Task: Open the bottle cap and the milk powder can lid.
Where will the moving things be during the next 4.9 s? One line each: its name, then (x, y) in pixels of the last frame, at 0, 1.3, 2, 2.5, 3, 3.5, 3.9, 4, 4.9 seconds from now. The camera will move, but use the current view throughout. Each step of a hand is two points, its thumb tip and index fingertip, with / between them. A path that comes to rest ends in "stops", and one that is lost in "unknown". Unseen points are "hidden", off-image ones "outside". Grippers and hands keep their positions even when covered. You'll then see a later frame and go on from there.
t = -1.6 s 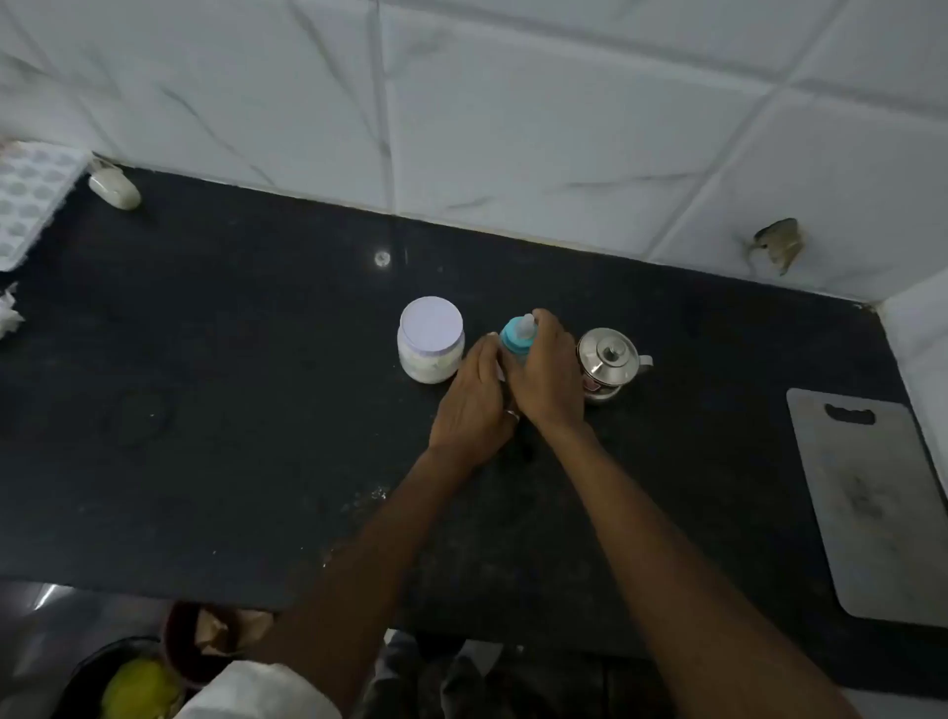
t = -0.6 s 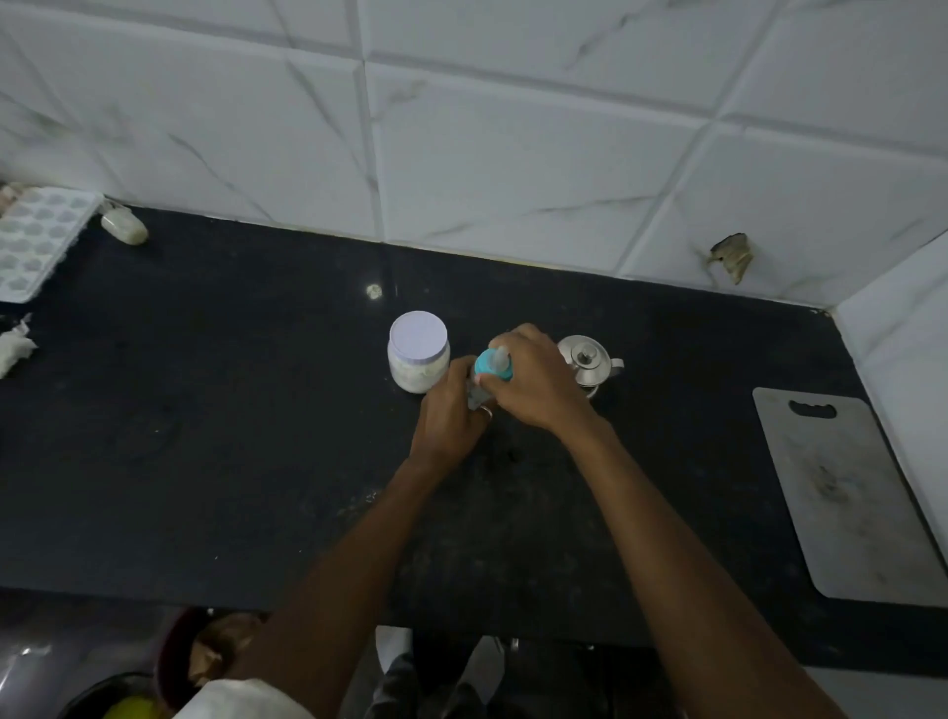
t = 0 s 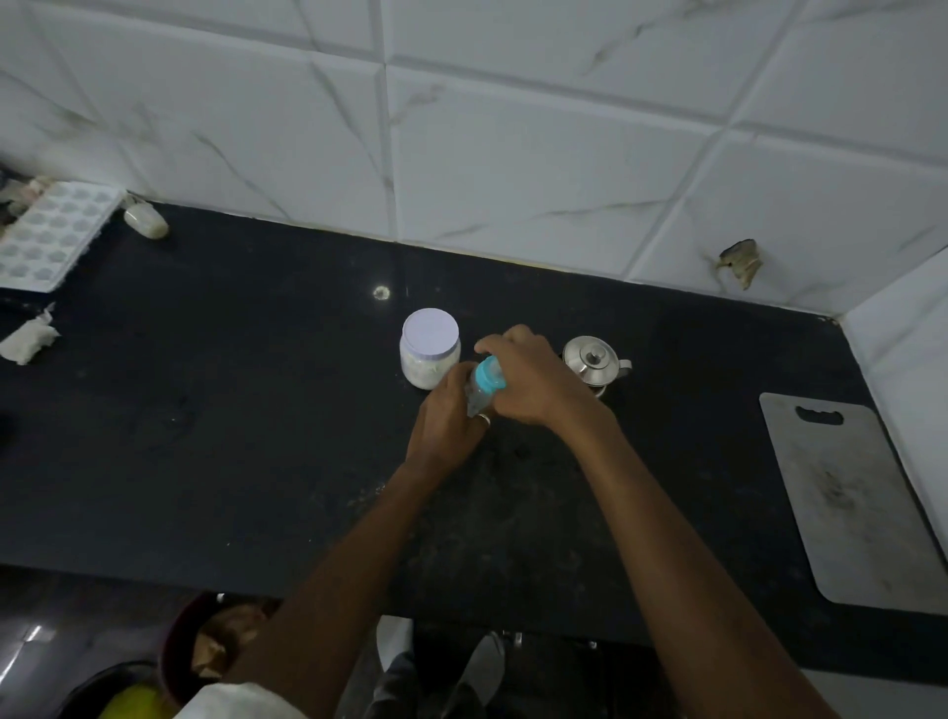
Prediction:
clear baby bottle: (477, 396) (444, 402) (352, 421) stops
blue bottle cap with nipple: (490, 375) (480, 391) (412, 428) (413, 426) stops
milk powder jar: (430, 360) (430, 360) (430, 360) (430, 360) (430, 360) (430, 360) (416, 359) (416, 360) (467, 313)
lavender jar lid: (430, 332) (430, 332) (430, 332) (430, 332) (430, 332) (430, 332) (424, 330) (425, 332) (479, 261)
left hand: (489, 410)/(478, 372) (455, 427)/(437, 386) (373, 438)/(344, 405) (384, 445)/(339, 403) (391, 412)/(320, 361) (421, 366)/(377, 291) (409, 382)/(397, 300) (409, 383)/(408, 309) (506, 330)/(471, 254)
right hand: (487, 400)/(481, 347) (469, 414)/(482, 371) (410, 444)/(420, 403) (409, 445)/(422, 400) (402, 411)/(437, 382) (447, 339)/(463, 328) (411, 346)/(438, 299) (405, 354)/(437, 300) (441, 259)/(505, 244)

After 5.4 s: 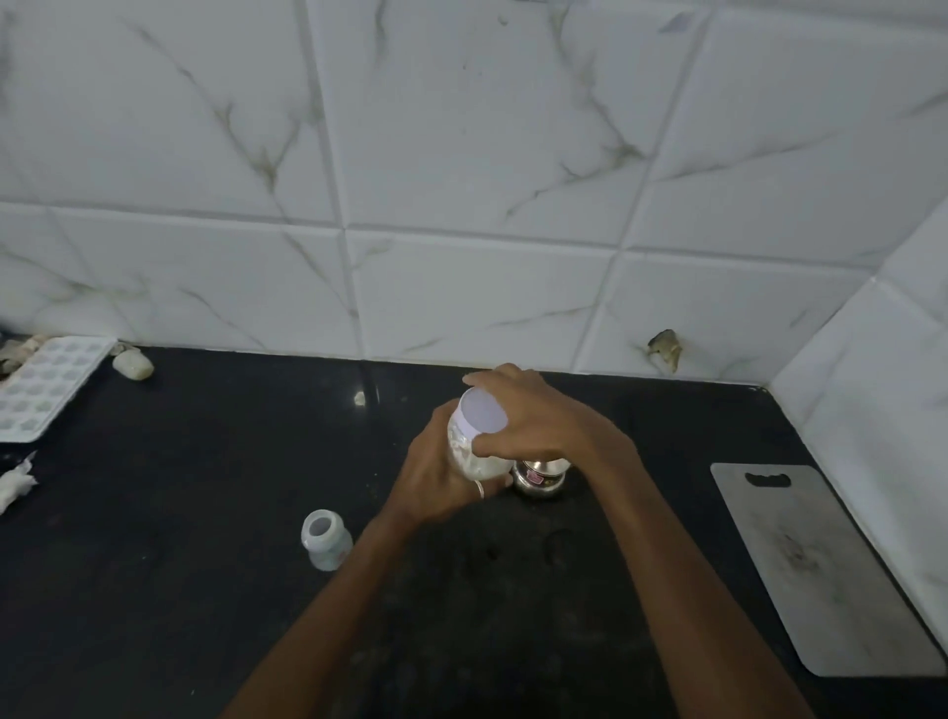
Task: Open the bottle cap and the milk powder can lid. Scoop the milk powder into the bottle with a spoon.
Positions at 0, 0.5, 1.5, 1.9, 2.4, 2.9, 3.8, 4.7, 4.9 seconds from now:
milk powder jar: (477, 448) (474, 456) (470, 463) (465, 461) (466, 450) (464, 474) (469, 482) (475, 484) (471, 477)
lavender jar lid: (483, 411) (480, 419) (473, 423) (476, 420) (579, 479) (562, 537) (557, 551) stops
pale green measuring spoon: hidden hidden hidden hidden (468, 440) (469, 462) (473, 469) stops
left hand: (509, 481)/(484, 406) (496, 499)/(464, 423) (495, 500)/(461, 421) (491, 500)/(452, 419) (497, 490)/(472, 422) (497, 515)/(464, 448) (502, 524)/(460, 453) (493, 519)/(468, 446) (482, 521)/(468, 454)
right hand: (469, 440)/(466, 375) (459, 445)/(462, 382) (446, 436)/(480, 387) (466, 446)/(469, 384) (554, 491)/(597, 449) (536, 550)/(573, 520) (536, 474)/(541, 466) (504, 451)/(497, 453) (509, 457)/(495, 450)

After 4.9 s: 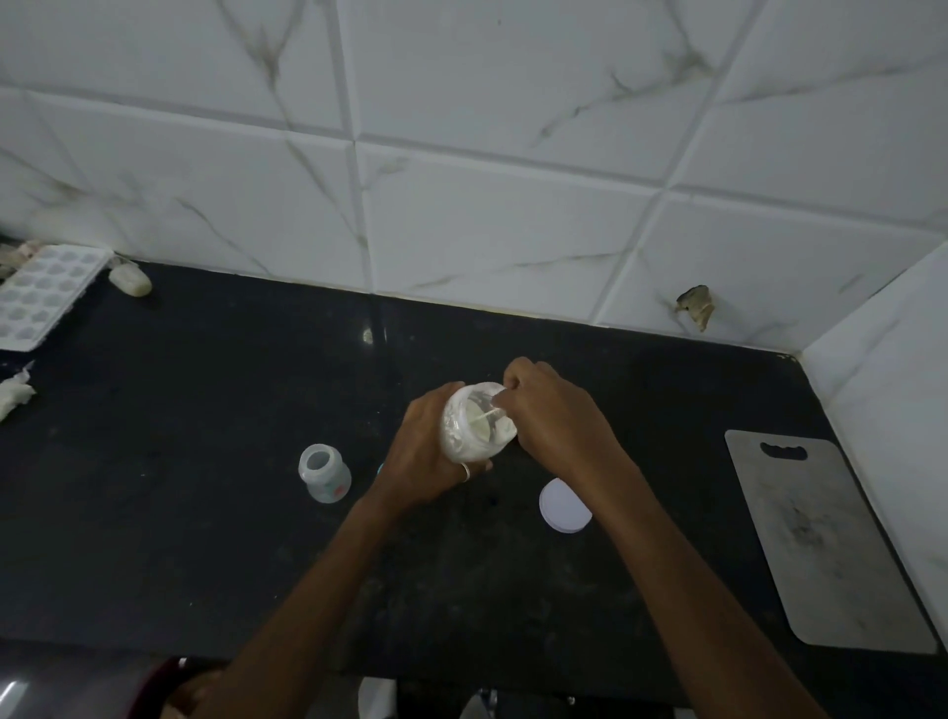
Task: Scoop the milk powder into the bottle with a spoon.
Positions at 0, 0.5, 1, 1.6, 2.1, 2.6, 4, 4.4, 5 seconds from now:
milk powder jar: (476, 424) (470, 420) (468, 423) (470, 421) (460, 417) (462, 423) (455, 427) stops
pale green measuring spoon: (486, 415) (487, 419) (483, 416) (481, 429) (485, 403) (495, 404) (496, 391) (451, 387) (363, 419)
left hand: (484, 469)/(475, 400) (487, 452)/(451, 387) (486, 454)/(463, 393) (466, 464)/(450, 382) (474, 454)/(450, 394) (482, 460)/(461, 398) (499, 463)/(427, 390) (424, 415)/(362, 355) (349, 489)/(295, 438)
right hand: (519, 407)/(504, 399) (522, 429)/(510, 427) (507, 427)/(504, 428) (491, 428)/(494, 441) (526, 400)/(515, 411) (535, 404)/(522, 412) (533, 395)/(522, 402) (486, 392)/(478, 393) (401, 420)/(393, 424)

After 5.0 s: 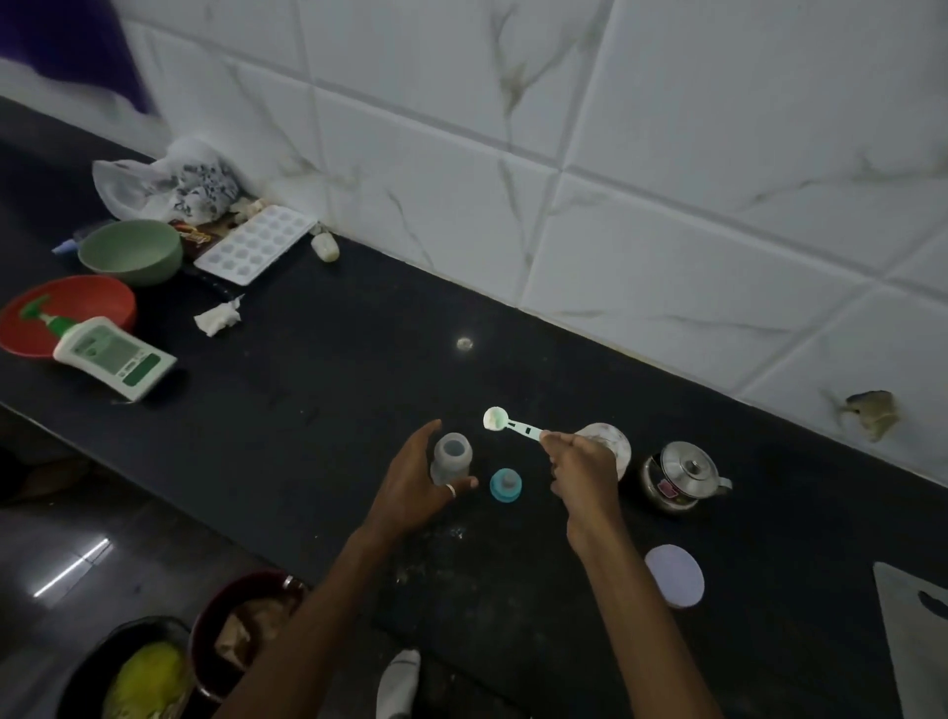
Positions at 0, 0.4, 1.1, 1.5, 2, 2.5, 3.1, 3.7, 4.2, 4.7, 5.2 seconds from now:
clear baby bottle: (452, 460) (453, 457) (551, 394) (562, 388) (560, 381) (560, 378) (562, 381) (564, 379) (556, 393) (525, 411) (503, 412)
pale green measuring spoon: (511, 424) (513, 428) (610, 368) (612, 367) (595, 367) (590, 365) (589, 367) (604, 360) (638, 404) (596, 449) (588, 457)
left hand: (476, 485)/(436, 422) (474, 477)/(457, 438) (583, 424)/(561, 374) (595, 421)/(570, 363) (592, 409)/(564, 351) (592, 403)/(565, 347) (594, 402)/(566, 349) (594, 406)/(568, 350) (584, 421)/(561, 370) (547, 436)/(536, 396) (524, 434)/(510, 396)
right hand: (546, 436)/(538, 438) (547, 437)/(537, 438) (659, 387)/(644, 391) (664, 383)/(653, 384) (643, 384)/(634, 383) (635, 387)/(633, 382) (629, 393)/(627, 383) (648, 386)/(645, 379) (678, 426)/(670, 423) (627, 444)/(620, 454) (624, 442)/(616, 443)

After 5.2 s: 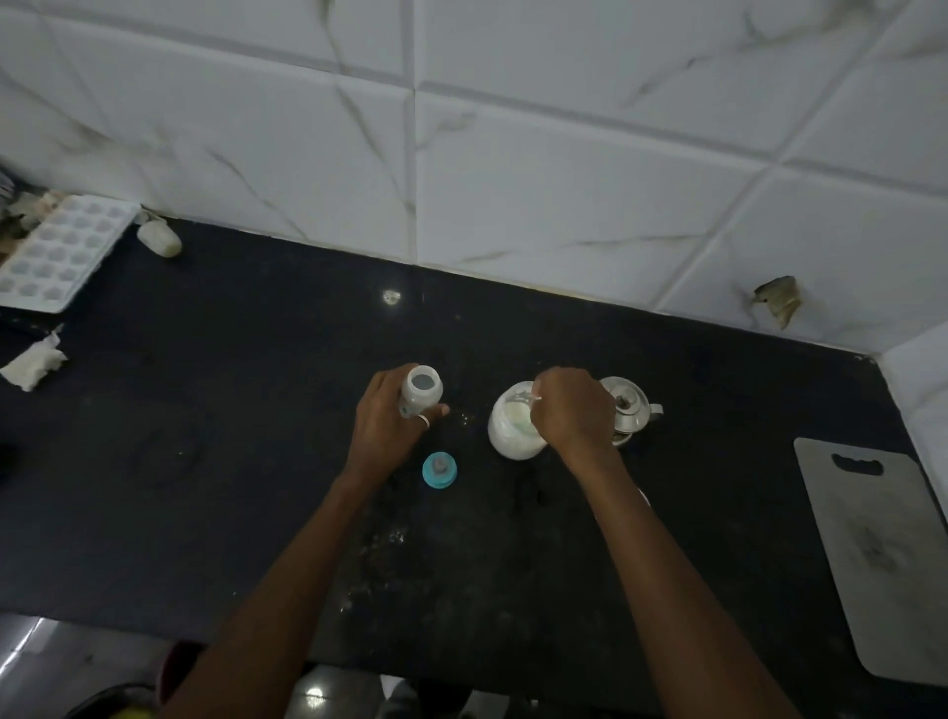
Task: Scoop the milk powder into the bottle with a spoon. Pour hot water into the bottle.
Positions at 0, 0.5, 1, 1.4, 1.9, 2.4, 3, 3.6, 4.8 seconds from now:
clear baby bottle: (419, 393) (429, 399) (421, 404) (420, 407) (421, 408) (424, 408) (429, 401) (514, 327) (611, 227)
small steel kettle: (625, 409) (625, 409) (625, 409) (625, 409) (625, 409) (625, 409) (627, 420) (859, 383) outside
left hand: (445, 414)/(421, 375) (452, 420)/(432, 380) (445, 424)/(425, 387) (445, 429)/(424, 390) (440, 430)/(426, 392) (440, 431)/(427, 393) (444, 425)/(433, 387) (544, 350)/(522, 301) (663, 246)/(607, 160)
right hand: (551, 396)/(543, 398) (564, 390)/(559, 398) (558, 398)/(554, 407) (577, 399)/(575, 423) (678, 393)/(671, 393) (654, 396)/(643, 405) (645, 409)/(632, 439) (779, 314)/(749, 357) outside

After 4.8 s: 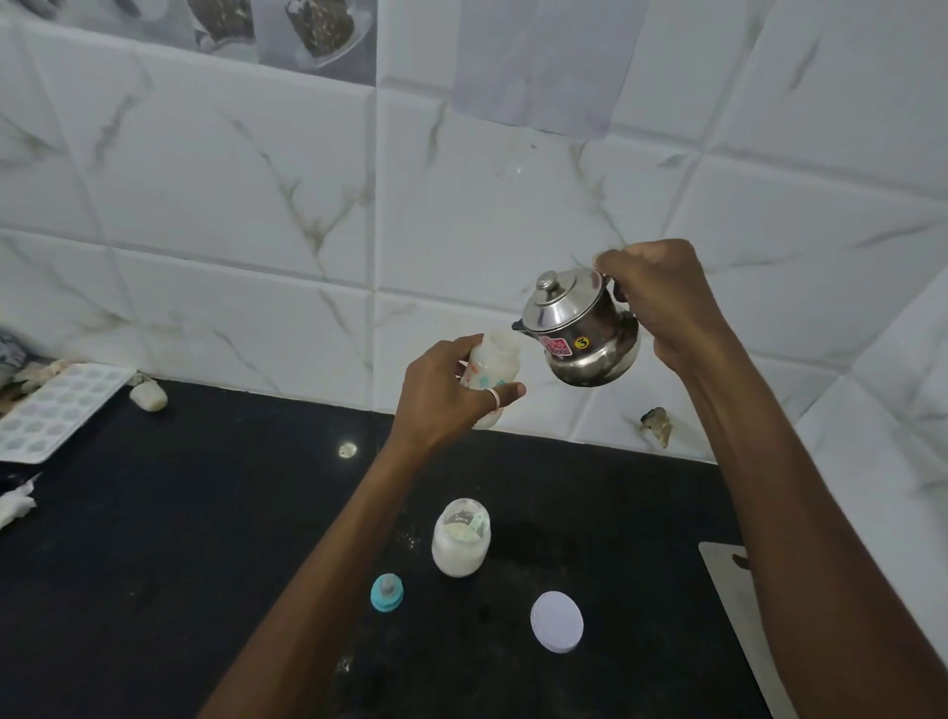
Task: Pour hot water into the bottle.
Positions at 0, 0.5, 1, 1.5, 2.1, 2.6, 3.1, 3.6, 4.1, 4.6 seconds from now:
small steel kettle: (579, 328) (577, 319) (578, 315) (576, 319) (579, 319) (580, 320) (582, 321) (582, 318) (583, 338) (589, 360)
right hand: (599, 261)/(622, 293) (592, 254)/(624, 279) (589, 250)/(620, 274) (588, 253)/(622, 274) (589, 254)/(622, 271) (590, 256)/(624, 274) (591, 256)/(616, 269) (592, 256)/(617, 270) (614, 289)/(618, 292) (623, 328)/(637, 339)

